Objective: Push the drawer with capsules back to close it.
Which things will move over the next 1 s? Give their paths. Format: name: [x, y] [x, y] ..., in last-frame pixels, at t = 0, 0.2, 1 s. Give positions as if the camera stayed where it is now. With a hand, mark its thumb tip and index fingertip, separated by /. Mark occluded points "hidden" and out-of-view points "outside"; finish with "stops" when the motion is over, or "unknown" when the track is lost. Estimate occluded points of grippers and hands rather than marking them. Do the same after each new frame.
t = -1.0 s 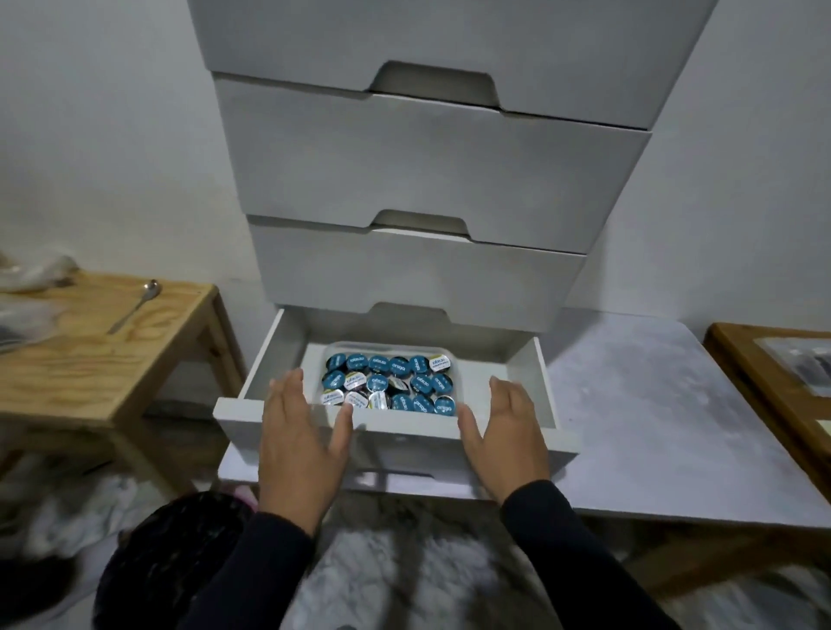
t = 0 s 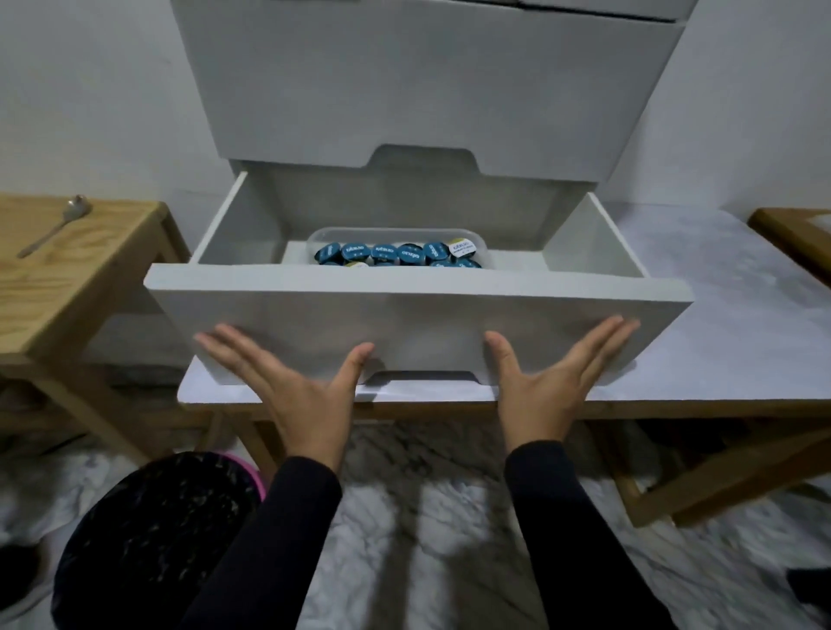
light grey drawer with capsules: [419, 322] [419, 305] [415, 220]
left hand: [374, 342]/[227, 324] [376, 313]/[238, 305] [372, 228]/[275, 206]
right hand: [488, 329]/[613, 316] [483, 306]/[604, 294] [471, 227]/[553, 213]

